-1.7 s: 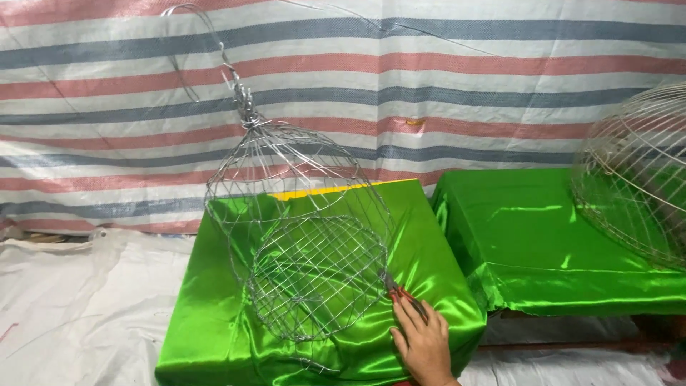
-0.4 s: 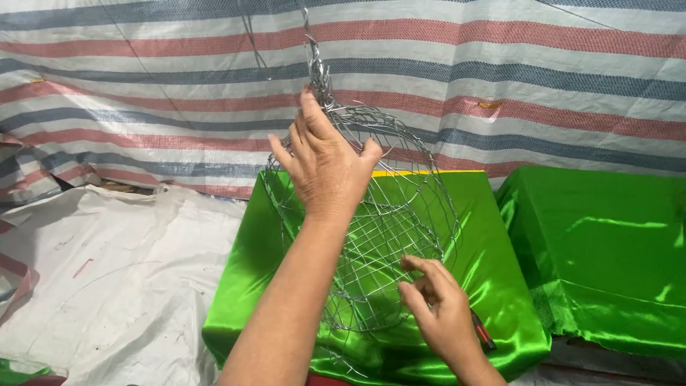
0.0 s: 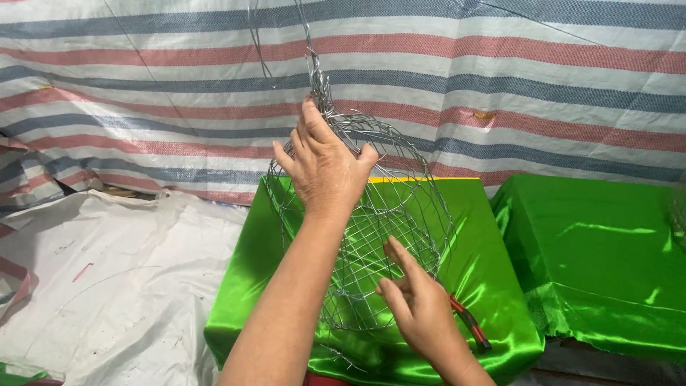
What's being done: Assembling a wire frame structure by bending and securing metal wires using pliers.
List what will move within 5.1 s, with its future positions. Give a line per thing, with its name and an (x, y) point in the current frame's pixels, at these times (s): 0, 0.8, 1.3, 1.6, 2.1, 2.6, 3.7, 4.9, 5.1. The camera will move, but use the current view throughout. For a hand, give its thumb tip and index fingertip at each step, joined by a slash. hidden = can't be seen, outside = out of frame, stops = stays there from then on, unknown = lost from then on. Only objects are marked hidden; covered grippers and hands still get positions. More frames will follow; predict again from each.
silver wire cage frame with hook: (357, 220) (358, 221) (353, 205) (353, 230) (355, 231) (354, 231) (356, 237) (397, 238) (398, 235)
left hand: (366, 149)/(307, 105) (353, 129)/(324, 115) (340, 72)/(327, 44) (335, 111)/(323, 79) (335, 111)/(307, 105) (328, 115)/(307, 104) (331, 120)/(317, 111) (418, 132)/(365, 94) (413, 135)/(366, 96)
right hand: (382, 286)/(391, 242) (417, 301)/(431, 261) (396, 285)/(404, 239) (354, 327)/(353, 290) (345, 319)/(353, 305) (365, 311)/(374, 271) (383, 313)/(399, 272) (397, 318)/(416, 271) (394, 327)/(416, 281)

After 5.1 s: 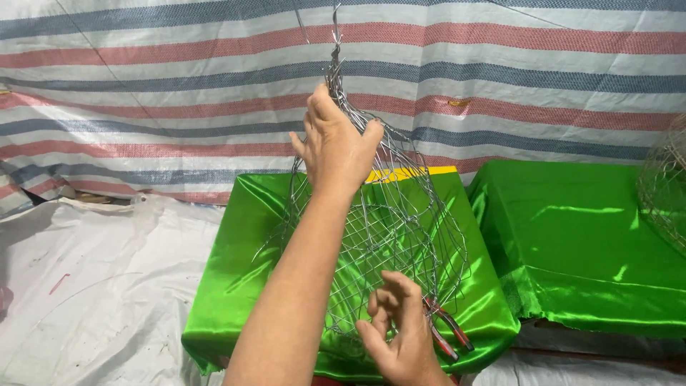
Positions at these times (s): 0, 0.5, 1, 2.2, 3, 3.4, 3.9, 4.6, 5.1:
silver wire cage frame with hook: (373, 227) (375, 231) (379, 227) (381, 231) (338, 224) (331, 227) (338, 225) (338, 226) (342, 231)
left hand: (375, 127)/(324, 88) (373, 128)/(321, 90) (374, 128)/(326, 94) (372, 127)/(326, 89) (332, 88)/(329, 37) (317, 111)/(304, 75) (374, 135)/(296, 67) (361, 140)/(298, 69) (369, 134)/(302, 65)
right hand: (364, 322)/(384, 274) (346, 352)/(364, 293) (351, 349)/(364, 315) (409, 325)/(427, 274) (383, 326)/(377, 290) (392, 286)/(400, 251) (405, 267)/(413, 241) (376, 297)/(387, 246) (405, 296)/(421, 246)

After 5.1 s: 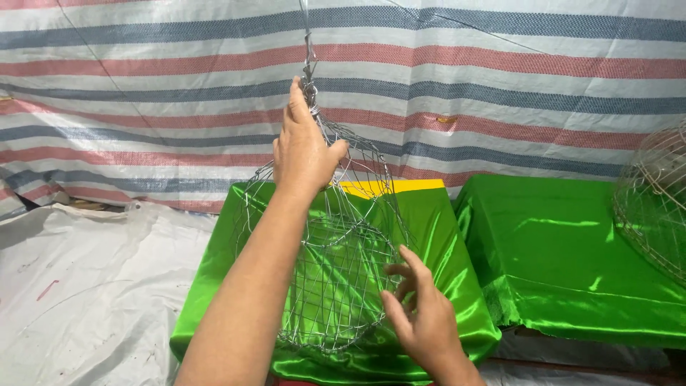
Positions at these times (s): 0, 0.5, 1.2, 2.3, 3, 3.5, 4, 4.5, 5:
left hand: (351, 144)/(290, 79) (371, 179)/(298, 113) (363, 178)/(321, 120) (350, 180)/(320, 123) (355, 186)/(330, 133) (340, 187)/(315, 128) (356, 199)/(328, 139) (339, 193)/(320, 139) (350, 195)/(287, 133)
right hand: (382, 296)/(398, 249) (350, 296)/(364, 254) (340, 323)/(352, 282) (314, 315)/(326, 264) (333, 317)/(349, 268) (293, 325)/(296, 305) (297, 333)/(310, 309) (296, 321)/(309, 283) (316, 341)/(311, 305)

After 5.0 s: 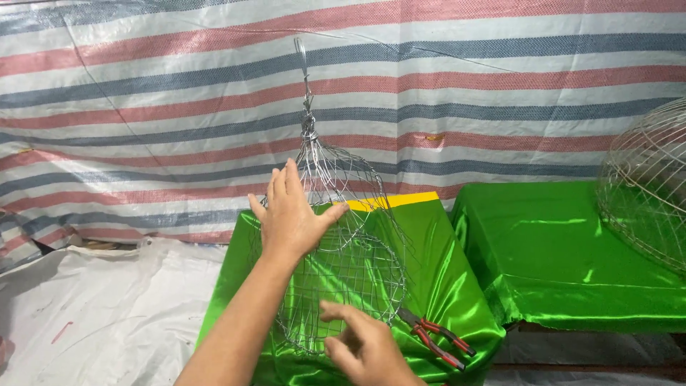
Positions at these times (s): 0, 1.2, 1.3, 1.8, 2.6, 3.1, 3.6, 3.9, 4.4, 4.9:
silver wire cage frame with hook: (332, 247) (338, 245) (336, 247) (336, 254) (328, 258) (328, 256) (334, 259) (327, 259) stops
left hand: (349, 208)/(292, 161) (340, 173)/(285, 136) (357, 166)/(291, 127) (372, 179)/(322, 134) (360, 182)/(319, 141) (361, 182)/(318, 139) (345, 173)/(331, 139) (375, 178)/(320, 149) (374, 182)/(314, 148) (370, 182)/(313, 149)
right hand: (328, 338)/(322, 308) (348, 295)/(341, 259) (350, 297)/(343, 268) (346, 326)/(351, 300) (372, 314)/(378, 279) (395, 300)/(398, 271) (354, 306)/(349, 276) (346, 318)/(343, 291) (353, 336)/(363, 296) (328, 341)/(334, 316)

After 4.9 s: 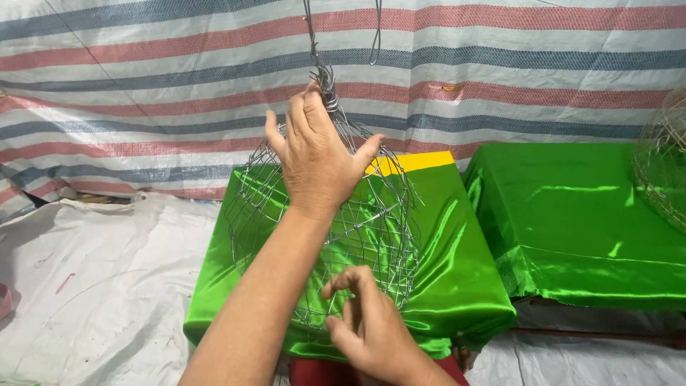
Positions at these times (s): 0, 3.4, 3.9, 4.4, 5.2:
silver wire cage frame with hook: (324, 223) (305, 228) (313, 214) (324, 197) (309, 202)
red and black pliers: hidden hidden (468, 286) (420, 272) (415, 268)

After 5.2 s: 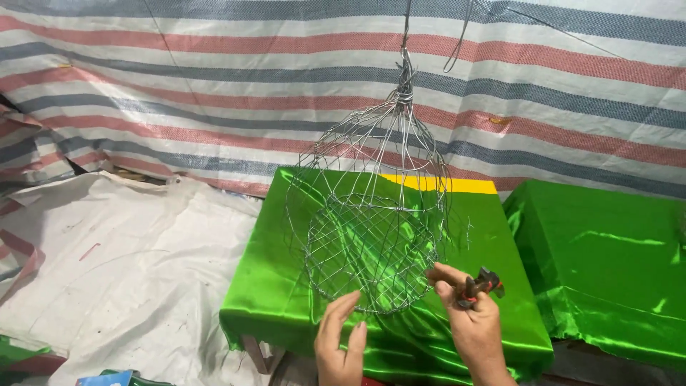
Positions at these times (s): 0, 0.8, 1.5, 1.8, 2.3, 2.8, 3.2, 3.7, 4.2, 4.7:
silver wire cage frame with hook: (372, 209) (374, 214) (373, 216) (374, 214) (369, 218) (371, 216) (374, 218) (382, 215) (386, 217) (364, 210)
red and black pliers: (478, 287) (416, 100) (408, 112) (412, 111) (411, 111) (411, 113) (401, 112) (500, 227) (508, 349) (494, 343)
left hand: (362, 323)/(358, 294) (391, 263)/(399, 259) (382, 272)/(387, 291) (394, 277)/(393, 290) (368, 287)/(367, 279) (421, 198)/(375, 111) (401, 199)/(370, 133) (376, 298)/(368, 267) (381, 264)/(376, 279) (328, 256)/(320, 261)
right hand: (441, 289)/(434, 272) (384, 124)/(380, 109) (387, 142)/(395, 142) (388, 138)/(398, 142) (392, 135)/(398, 146) (392, 142)/(393, 142) (383, 140)/(389, 144) (463, 235)/(453, 209) (475, 355)/(470, 335) (473, 357)/(460, 327)

